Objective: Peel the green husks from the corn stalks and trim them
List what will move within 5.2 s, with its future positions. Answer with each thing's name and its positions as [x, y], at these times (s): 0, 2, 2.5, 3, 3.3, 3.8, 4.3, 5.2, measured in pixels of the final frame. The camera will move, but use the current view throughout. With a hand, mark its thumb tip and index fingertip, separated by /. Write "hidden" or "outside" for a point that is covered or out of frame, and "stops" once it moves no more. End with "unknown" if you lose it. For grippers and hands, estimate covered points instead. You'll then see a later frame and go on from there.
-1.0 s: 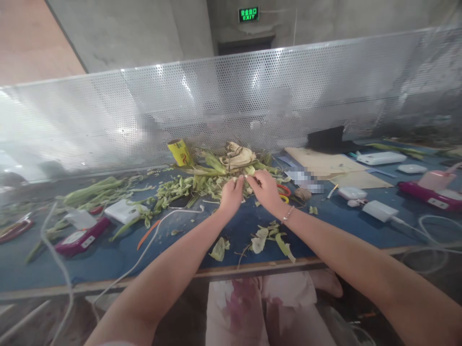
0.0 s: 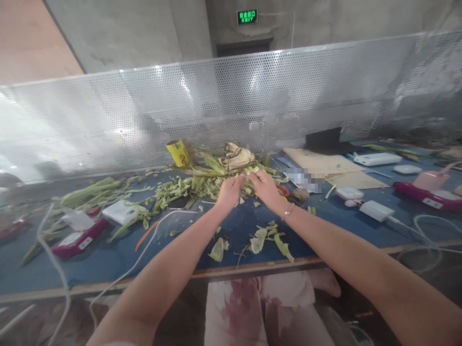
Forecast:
small pale green corn husk piece: [250, 172] [245, 178] [246, 184] [233, 190] [234, 193] [243, 182] [247, 183] [247, 185]
right hand: [249, 173]/[254, 183] [250, 176]/[249, 178] [252, 179]/[252, 178] [241, 204]/[235, 192] [244, 204]/[234, 202] [244, 184]/[246, 189] [247, 180]/[250, 178] [252, 182]/[247, 184]

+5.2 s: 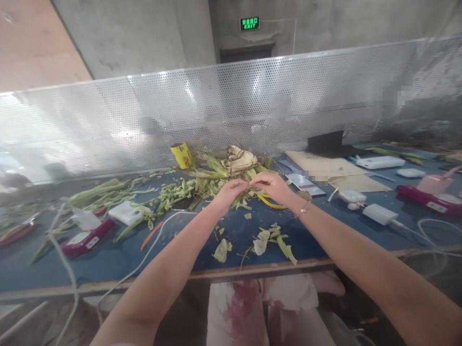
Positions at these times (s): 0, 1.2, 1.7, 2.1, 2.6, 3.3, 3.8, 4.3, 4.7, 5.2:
left hand: [249, 185]/[248, 188] [249, 193]/[250, 193] [257, 193]/[252, 194] [250, 186]/[247, 193] [246, 184]/[242, 190] [248, 186]/[243, 192] [258, 199]/[254, 199] [253, 189]/[252, 193] [250, 184]/[250, 190] [251, 188]/[249, 189]
right hand: [255, 185]/[250, 186] [249, 192]/[249, 195] [250, 187]/[251, 190] [252, 186]/[247, 179] [249, 190]/[252, 194] [253, 184]/[249, 180] [248, 192]/[245, 191] [248, 191]/[246, 186] [251, 183]/[252, 184] [249, 184]/[251, 183]

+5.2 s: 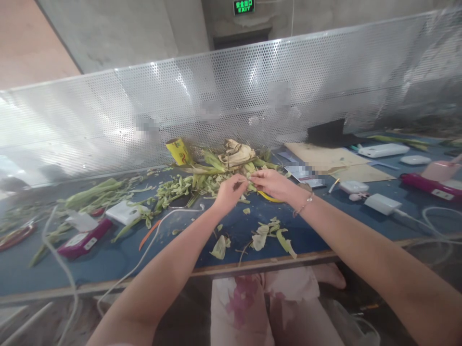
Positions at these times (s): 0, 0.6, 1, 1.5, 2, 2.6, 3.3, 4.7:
right hand: [246, 179]/[248, 178] [247, 179]/[250, 182] [247, 185]/[250, 182] [249, 179]/[252, 177] [248, 180]/[250, 179] [247, 178]/[249, 179] [248, 185]/[250, 184] [257, 189]/[257, 186]

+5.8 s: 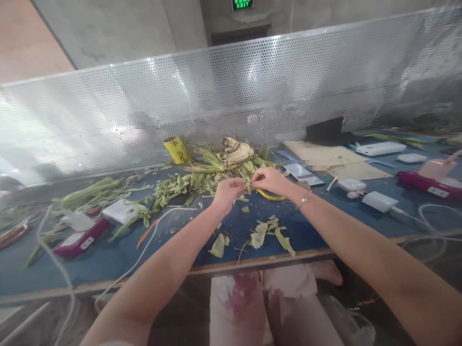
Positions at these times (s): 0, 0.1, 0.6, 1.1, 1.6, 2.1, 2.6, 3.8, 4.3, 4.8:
left hand: [250, 186]/[246, 183] [249, 186]/[246, 183] [246, 184]/[243, 182] [244, 183]/[241, 181] [244, 183]/[241, 181] [243, 183]/[241, 181] [244, 183]/[241, 179] [248, 184]/[244, 177] [253, 181]/[252, 185] [256, 186]/[258, 191]
right hand: [254, 186]/[253, 185] [253, 186]/[253, 186] [249, 185]/[247, 182] [249, 183]/[245, 181] [247, 182]/[251, 182] [249, 177]/[252, 179] [252, 172]/[254, 174] [256, 168]/[256, 170] stops

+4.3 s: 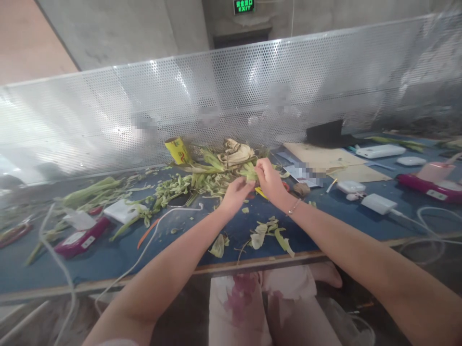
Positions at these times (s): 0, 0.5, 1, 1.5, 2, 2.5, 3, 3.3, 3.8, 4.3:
small pale green corn husk piece: [252, 177] [253, 179] [245, 177] [243, 178] [248, 174] [243, 177] [247, 175] [248, 173] [244, 177] [245, 176]
left hand: [253, 182]/[252, 186] [256, 187]/[257, 192] [239, 174]/[239, 185] [237, 173]/[237, 183] unknown
right hand: [257, 168]/[257, 170] [256, 169]/[256, 172] [247, 177]/[248, 181] [248, 175]/[249, 179] [251, 172]/[254, 175] [246, 171]/[248, 183] [250, 169]/[254, 181] [251, 168]/[254, 178] [248, 171]/[254, 183] [247, 174]/[252, 181]

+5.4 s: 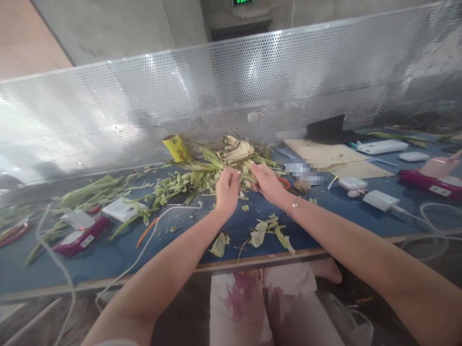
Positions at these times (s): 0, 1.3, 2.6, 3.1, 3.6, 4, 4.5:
left hand: [239, 172]/[239, 177] [244, 175]/[244, 181] [240, 173]/[240, 178] [231, 168]/[232, 175] [242, 171]/[239, 180] [242, 171]/[237, 181] [246, 174]/[239, 184]

